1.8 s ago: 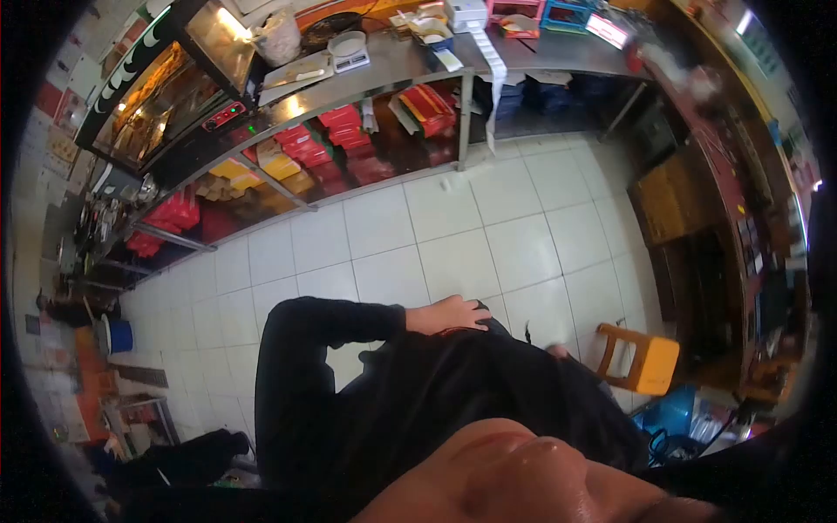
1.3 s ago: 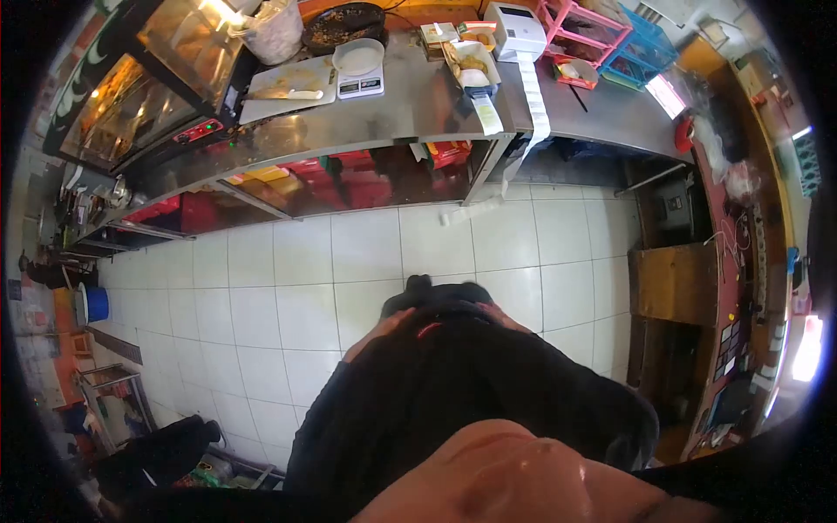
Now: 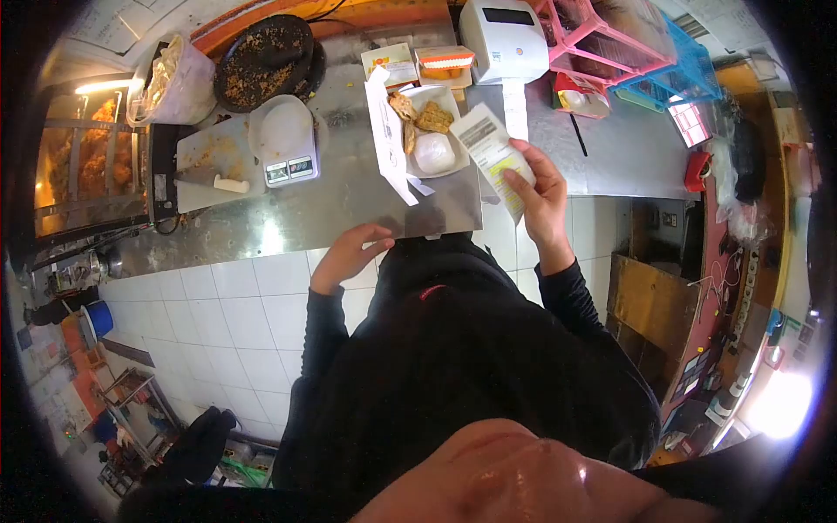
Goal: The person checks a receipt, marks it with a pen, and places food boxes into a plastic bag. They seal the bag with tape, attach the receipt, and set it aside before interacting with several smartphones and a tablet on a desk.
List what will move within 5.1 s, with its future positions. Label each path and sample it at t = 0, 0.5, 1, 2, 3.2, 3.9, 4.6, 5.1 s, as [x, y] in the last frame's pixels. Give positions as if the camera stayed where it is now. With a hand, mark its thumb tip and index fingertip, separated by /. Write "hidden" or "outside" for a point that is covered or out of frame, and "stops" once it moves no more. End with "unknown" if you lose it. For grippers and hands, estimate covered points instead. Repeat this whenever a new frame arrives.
printed receipt with yellow highlights: [494, 160] [515, 146] [516, 168] [494, 174] [517, 146] [599, 166] [700, 247] [723, 202]
large Mang Katsu meal box with orange lid: [424, 133] [424, 133] [422, 131] [398, 197] [422, 197] [454, 185] [658, 155] [686, 144]
left hand: [392, 243]/[387, 233] [452, 238]/[450, 215] [423, 164]/[408, 164] [342, 179]/[343, 190] [372, 208]/[369, 199] [401, 184]/[395, 183] [634, 152]/[623, 149] [588, 35]/[584, 25]
right hand: [506, 176]/[509, 145] [512, 214]/[538, 140] [515, 220]/[560, 148] [496, 216]/[510, 152] [521, 187]/[532, 122] [595, 217]/[618, 156] [699, 256]/[712, 242] [719, 218]/[730, 198]

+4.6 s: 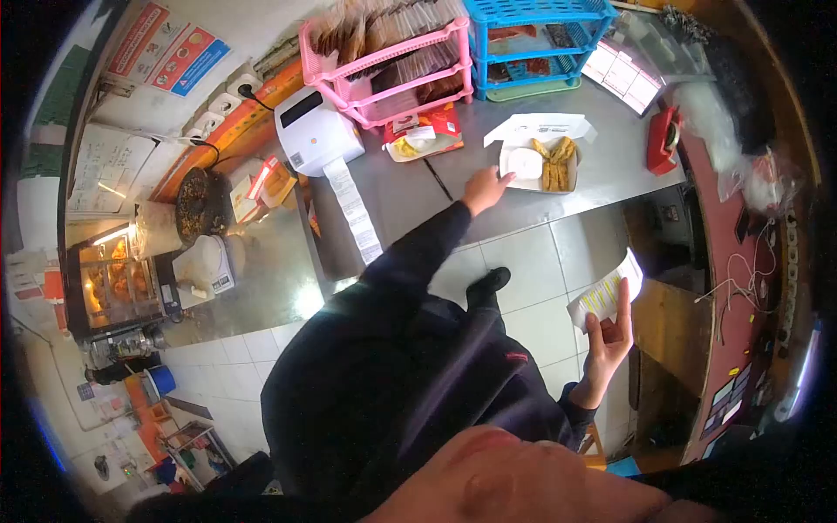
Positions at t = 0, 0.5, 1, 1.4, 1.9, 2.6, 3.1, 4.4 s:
printed receipt with yellow highlights: [607, 293] [640, 196] [645, 122] [634, 107] [375, 105] [338, 133] [387, 111] [682, 86]
large Mang Katsu meal box with orange lid: [540, 160] [553, 126] stops
small white and orange nugget box: [273, 182] [273, 182] [273, 182] [273, 182] [271, 184] [355, 210] [413, 208] [413, 208]
small white and orange food box: [247, 199] [247, 199] [247, 199] [247, 199] [247, 199] [247, 199] [247, 199] [572, 185]
dark brown sauce packet: hidden [373, 78] [562, 160] stops
left hand: [506, 171]/[496, 172] [373, 72]/[364, 64] [566, 158]/[554, 137] [385, 151]/[384, 151] [272, 191]/[264, 197] [345, 235]/[344, 224] [357, 224]/[340, 212] [568, 210]/[557, 160]
right hand: [590, 315]/[625, 282] [624, 237]/[648, 186] [646, 155]/[658, 105] [641, 134]/[640, 88] [412, 172]/[377, 80] [371, 196]/[345, 88] [416, 176]/[408, 70] [672, 122]/[692, 82]

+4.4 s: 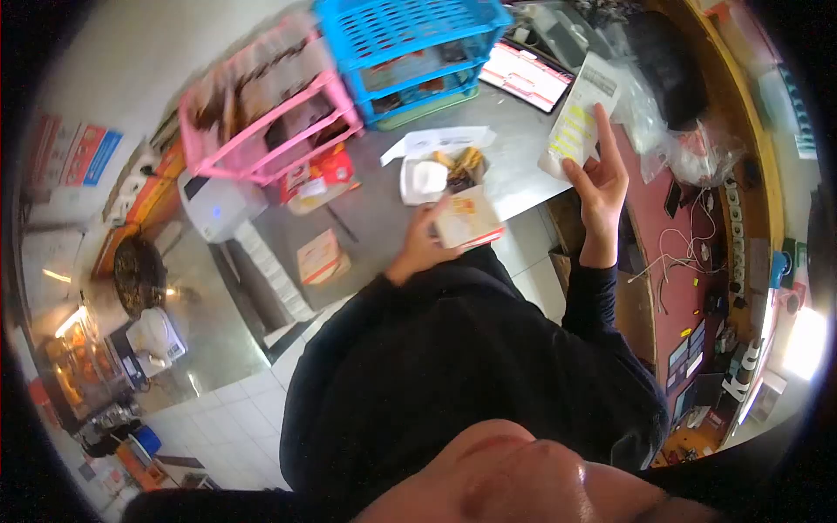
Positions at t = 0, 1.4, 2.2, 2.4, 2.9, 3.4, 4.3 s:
printed receipt with yellow highlights: [581, 118] [602, 94] [428, 181] [415, 200] [412, 229] [418, 226] [347, 242]
small white and orange food box: [467, 220] [533, 142] stops
black pen: hidden [625, 160] [588, 207] [612, 202] [545, 242] [559, 249] [628, 175]
left hand: [462, 250]/[447, 198] [582, 60]/[600, 37] [356, 177]/[447, 98] [351, 202]/[437, 114] [348, 239]/[423, 146] [354, 230]/[431, 151] [285, 249]/[336, 169]
right hand: [564, 164]/[594, 109] [617, 175]/[600, 161] [682, 174]/[577, 201] [619, 210]/[585, 183] [479, 248]/[471, 244] [481, 261]/[483, 252] [592, 162]/[585, 154]

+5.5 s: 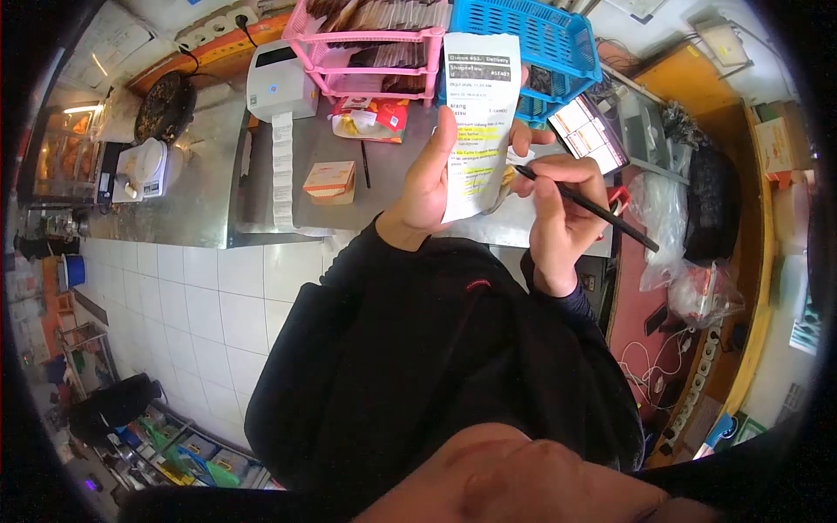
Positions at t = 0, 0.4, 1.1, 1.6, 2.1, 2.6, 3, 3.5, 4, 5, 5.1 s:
printed receipt with yellow highlights: [479, 127] [489, 128] [471, 138] [477, 134] [554, 125] [549, 131] [539, 162] stops
black pen: [586, 207] [581, 185] [557, 191] [571, 174] [619, 172] [643, 219] hidden hidden hidden hidden hidden
orange and green sauce sachets: hidden hidden hidden hidden hidden hidden hidden hidden hidden [603, 170] [516, 188]
left hand: [429, 96]/[514, 73] [448, 97]/[524, 75] [437, 93]/[509, 78] [444, 92]/[518, 81] [540, 79]/[582, 87] [569, 130]/[552, 123] [552, 139]/[525, 137] [561, 146]/[537, 140] [560, 148]/[538, 140] [561, 183]/[555, 174] [479, 202]/[475, 197]
right hand: [541, 180]/[548, 169] [523, 159]/[528, 150] [500, 189]/[503, 182] [510, 154]/[512, 146] [577, 152]/[580, 146] [635, 205]/[632, 207] [672, 167]/[670, 164] [654, 134]/[656, 118] [641, 122]/[640, 123] [582, 168]/[581, 158] [554, 170]/[553, 154]

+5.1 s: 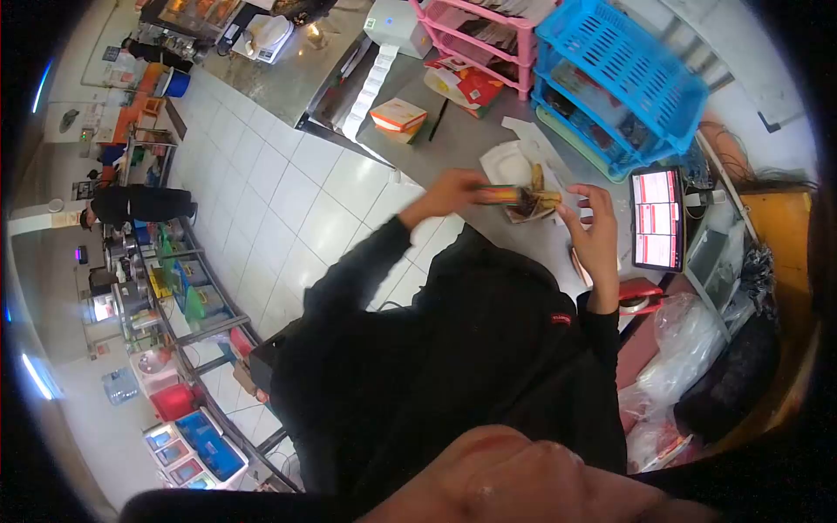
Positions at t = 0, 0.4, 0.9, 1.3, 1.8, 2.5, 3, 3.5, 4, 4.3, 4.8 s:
large Mang Katsu meal box with orange lid: [524, 175] [524, 175] [524, 175] [524, 175] [524, 175] [524, 175] [524, 175] [524, 175] [524, 175] [525, 187] [520, 210]
small white and orange nugget box: [398, 120] [400, 114] [404, 112] [411, 118] [451, 173] [459, 191] [456, 194] [463, 187] [447, 152] [446, 145] [446, 145]
orange and green sauce sachets: [500, 195] [377, 106] [366, 118] [366, 118] [366, 118] hidden hidden hidden hidden hidden hidden
left hand: [488, 198]/[490, 192] [396, 111]/[397, 104] [393, 99]/[393, 94] [388, 118]/[393, 92] [426, 155]/[426, 141] [433, 166]/[436, 178] [434, 193]/[433, 196] [442, 184]/[447, 178] [448, 142]/[440, 119] [510, 156]/[505, 155] [500, 179]/[499, 178]
right hand: [561, 206]/[574, 192] [477, 215]/[485, 198] [458, 207]/[465, 193] [446, 192]/[455, 178] [479, 162]/[489, 153] [488, 187]/[490, 186] [455, 202]/[477, 171] [446, 192]/[465, 154] [511, 188]/[512, 187] [560, 208]/[553, 212] [546, 233]/[546, 234]

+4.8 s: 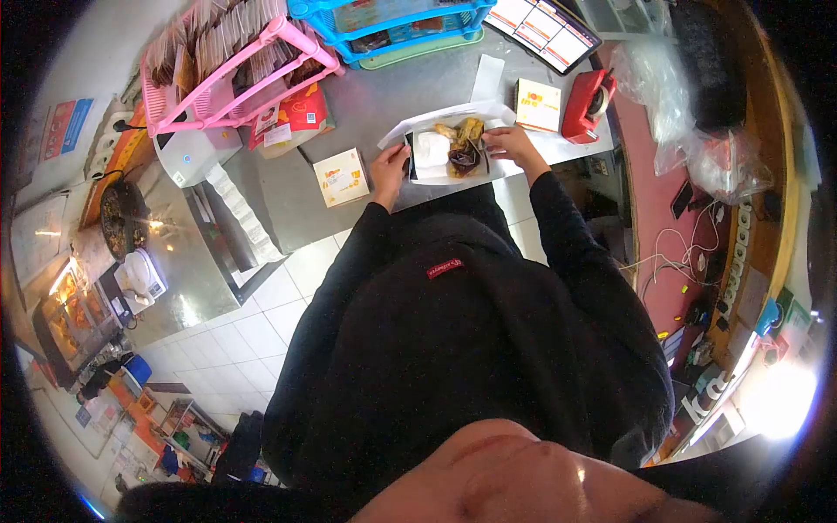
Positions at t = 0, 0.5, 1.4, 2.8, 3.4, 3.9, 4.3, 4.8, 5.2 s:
large Mang Katsu meal box with orange lid: [447, 146] [448, 150] [443, 153] [450, 158] [459, 153] [461, 149] [465, 118] [461, 153] [453, 149]
left hand: [407, 146]/[404, 146] [404, 129]/[413, 136] [399, 147]/[401, 149] [444, 192]/[458, 165] [459, 182]/[449, 128] [458, 181]/[446, 127] [469, 151]/[435, 99] [459, 171]/[462, 151] [459, 180]/[432, 126]
right hand: [484, 136]/[484, 136] [479, 119]/[487, 129] [478, 140]/[474, 146] [463, 187]/[449, 152] [611, 118]/[608, 117] [582, 148]/[578, 155] [491, 139]/[493, 151] [479, 147]/[486, 160] [519, 118]/[513, 113]

